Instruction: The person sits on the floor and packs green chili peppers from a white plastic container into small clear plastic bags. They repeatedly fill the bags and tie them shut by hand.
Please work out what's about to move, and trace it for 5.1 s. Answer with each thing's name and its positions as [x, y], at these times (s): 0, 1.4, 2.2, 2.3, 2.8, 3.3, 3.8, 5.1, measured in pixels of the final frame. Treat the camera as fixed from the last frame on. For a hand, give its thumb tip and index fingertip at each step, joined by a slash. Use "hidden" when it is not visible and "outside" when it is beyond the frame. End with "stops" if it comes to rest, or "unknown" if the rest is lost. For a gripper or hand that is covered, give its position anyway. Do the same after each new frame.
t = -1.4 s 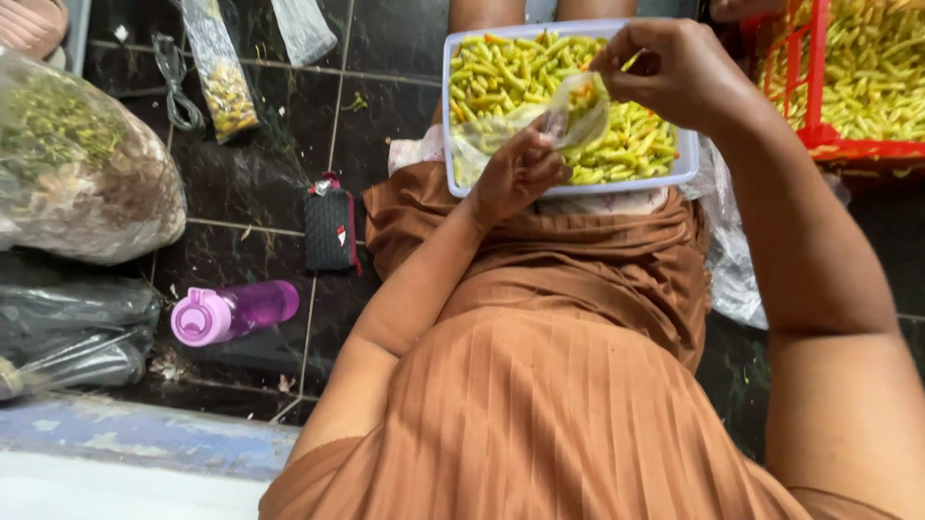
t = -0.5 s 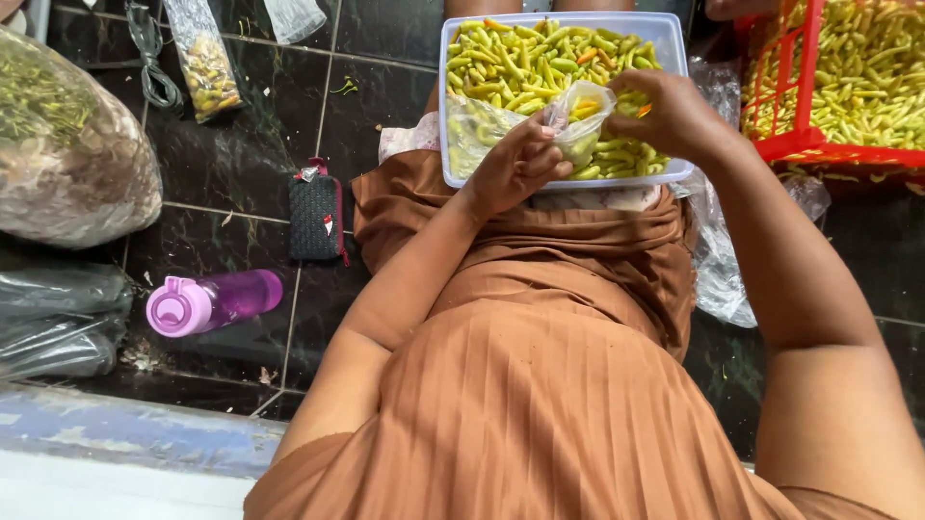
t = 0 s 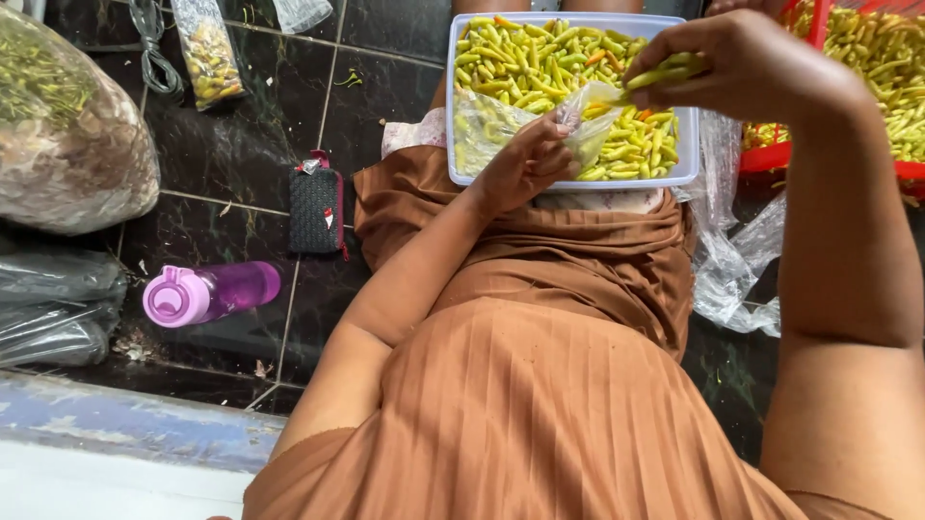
small clear plastic bag: [556, 127] [561, 124] [556, 124] [554, 124] [560, 125] [546, 126] [534, 120] [544, 118]
handful of green chilies: [659, 77] [593, 112] hidden hidden hidden hidden hidden hidden
handful of green chilies: hidden hidden [628, 121] [625, 126] [655, 63] [609, 75] [604, 111] [597, 118]
left hand: [567, 133]/[579, 123] [565, 134]/[584, 116] [544, 137]/[585, 96] [544, 138]/[584, 96] [551, 135]/[589, 106] [555, 137]/[576, 120] [558, 144]/[562, 129] [567, 127]/[576, 125]
right hand: [639, 105]/[634, 83] [618, 110]/[600, 103] [598, 146]/[601, 110] [593, 153]/[602, 108] [634, 98]/[637, 69] [592, 117]/[584, 94] [620, 134]/[600, 107] [600, 110]/[597, 104]

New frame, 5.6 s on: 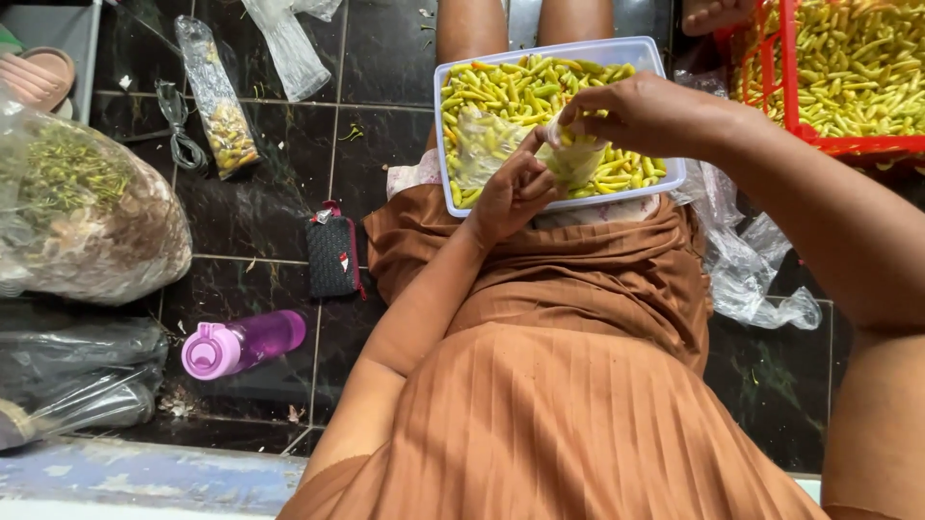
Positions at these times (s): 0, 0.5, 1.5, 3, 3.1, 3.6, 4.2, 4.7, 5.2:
small clear plastic bag: [538, 147] [541, 148] [552, 134] [565, 98] [574, 69] [563, 71] [563, 65] [572, 195] [619, 270]
left hand: [545, 166]/[550, 144] [543, 159]/[554, 146] [541, 148]/[552, 145] [496, 100]/[530, 78] [490, 108]/[521, 78] [499, 135]/[508, 79] [517, 120]/[515, 133] [576, 225]/[594, 230] [598, 283]/[595, 276]
right hand: [582, 128]/[565, 121] [590, 135]/[560, 110] [573, 108]/[557, 92] [572, 45]/[568, 48] [590, 10]/[585, 1] outside outside [673, 223]/[678, 259] [740, 288]/[738, 325]

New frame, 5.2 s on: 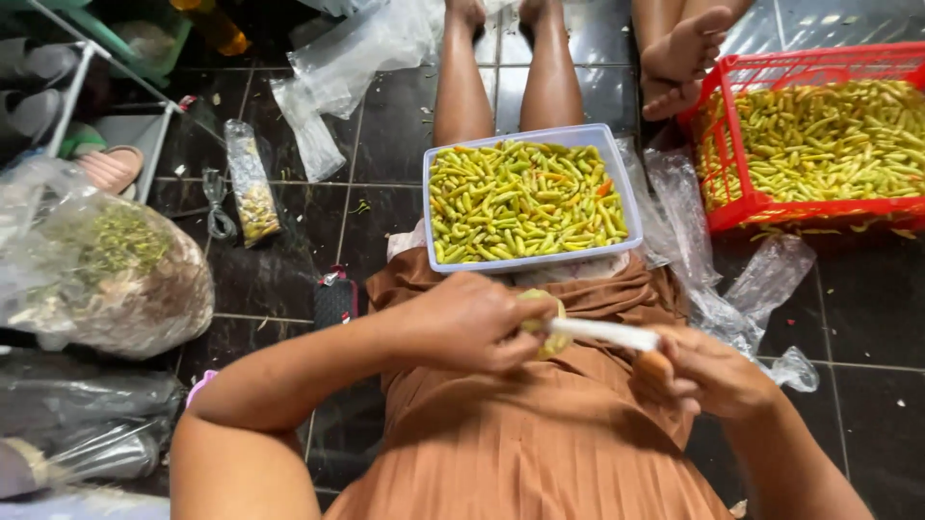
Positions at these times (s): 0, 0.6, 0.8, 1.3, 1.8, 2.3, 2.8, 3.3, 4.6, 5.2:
small clear plastic bag: [556, 326] [549, 264] [518, 223] [537, 323] [508, 201] [524, 226] [513, 223] [504, 233] [505, 233] [495, 238]
left hand: [534, 337]/[537, 333] [534, 275]/[532, 260] [564, 274]/[559, 255] [537, 334]/[561, 319] [498, 213]/[515, 211] [508, 227]/[529, 214] [502, 251]/[531, 219] [492, 258]/[513, 261] [507, 263]/[499, 280] [508, 272]/[489, 291]
right hand: [662, 343]/[668, 379] [638, 269]/[640, 300] [505, 303]/[518, 327] [553, 271]/[540, 280] [537, 178]/[530, 159] [506, 234]/[521, 209] [526, 226]/[539, 221] [521, 271]/[520, 246] [519, 263]/[517, 252] [517, 255]/[532, 259]

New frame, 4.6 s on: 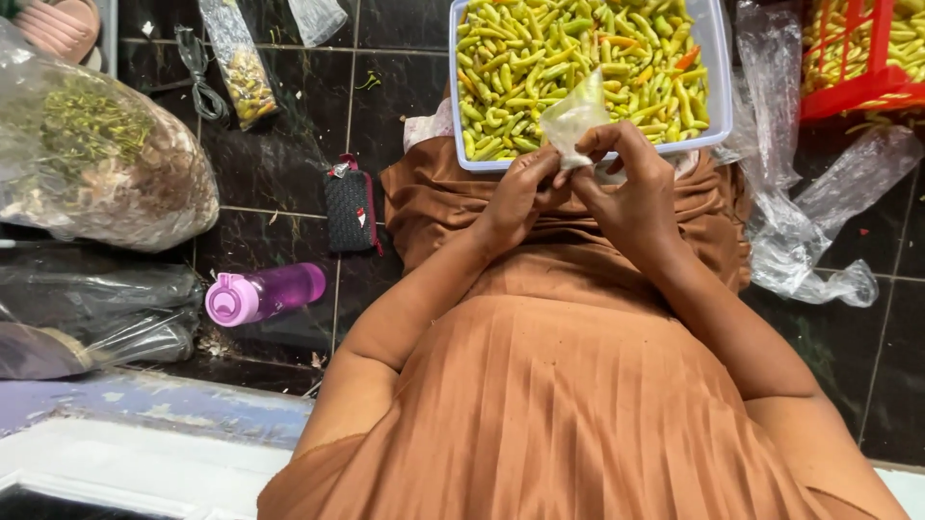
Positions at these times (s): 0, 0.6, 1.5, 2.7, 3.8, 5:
small clear plastic bag: [575, 124] [564, 133] [579, 145] [809, 99] [756, 24] [756, 24]
small clear plastic bag: hidden hidden hidden hidden [619, 213] [537, 234]
left hand: [566, 162]/[555, 184] [568, 174]/[542, 198] [556, 167]/[547, 189] [601, 206]/[623, 228] [618, 220]/[632, 201] [506, 261]/[494, 273]
right hand: [584, 163]/[585, 149] [583, 153]/[605, 160] [565, 197]/[591, 200] [856, 69]/[875, 60] [605, 196]/[613, 180] [572, 229]/[574, 229]

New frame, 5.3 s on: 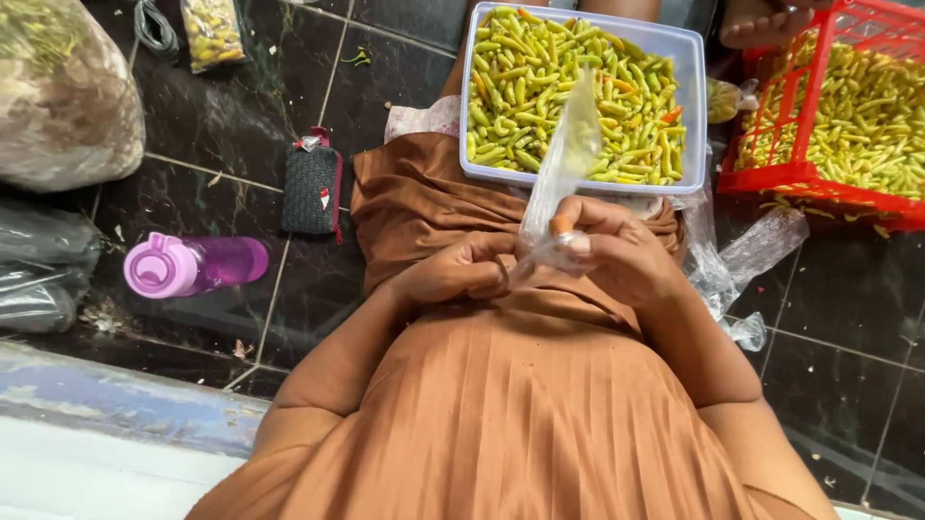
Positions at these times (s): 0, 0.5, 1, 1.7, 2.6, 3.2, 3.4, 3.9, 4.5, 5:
small clear plastic bag: [561, 173] [555, 107] [496, 139] [490, 136] [491, 139] [488, 136] [492, 131] [503, 113] [507, 93] [504, 67]
handful of green chilies: hidden hidden hidden hidden hidden [615, 80] [653, 61] [649, 82] [644, 94] [636, 110]
left hand: [505, 280]/[530, 275] [503, 213]/[509, 222] [497, 217]/[498, 209] [480, 188]/[476, 190] [524, 124]/[532, 143] [533, 131]/[552, 138] [538, 124]/[555, 122] [571, 98]/[585, 92] [575, 104]/[584, 97] [588, 105]/[578, 126]
right hand: [576, 246]/[563, 237] [488, 227]/[484, 208] [536, 190]/[534, 162] [560, 159]/[534, 105] [575, 51]/[576, 24] [596, 95]/[594, 73] [626, 75]/[622, 61] [642, 93]/[624, 80] [633, 89]/[611, 86] [624, 93]/[608, 89]

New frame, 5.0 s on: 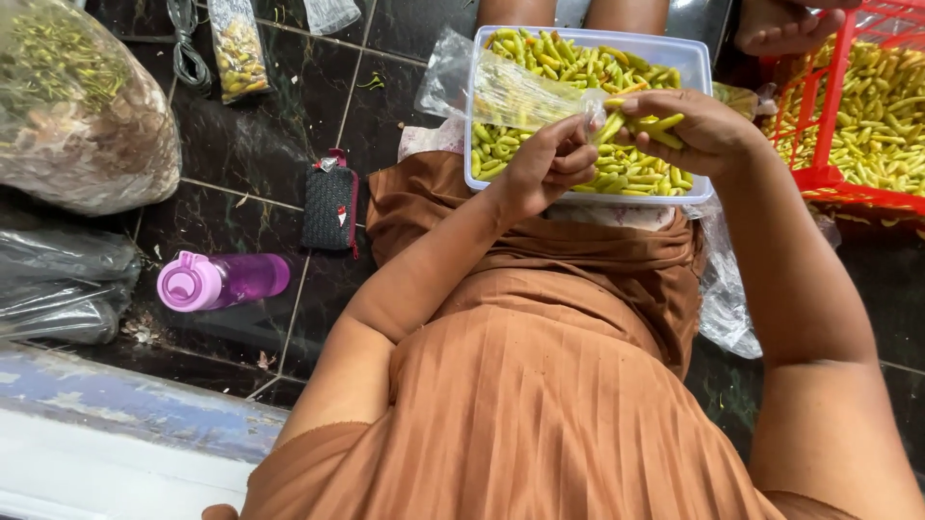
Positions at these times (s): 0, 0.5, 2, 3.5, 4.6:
small clear plastic bag: [506, 90] [531, 93] [522, 112] [493, 128] [537, 120]
handful of green chilies: [642, 124] [652, 125] [608, 122] hidden hidden
handful of green chilies: hidden hidden hidden [629, 82] [630, 127]
left hand: [590, 122]/[580, 143] [591, 128]/[603, 136] [595, 146]/[619, 136] [560, 123]/[583, 130] [579, 132]/[596, 132]
right hand: [629, 108]/[613, 104] [666, 114]/[637, 109] [658, 133]/[626, 112] [611, 107]/[611, 86] [641, 137]/[617, 114]

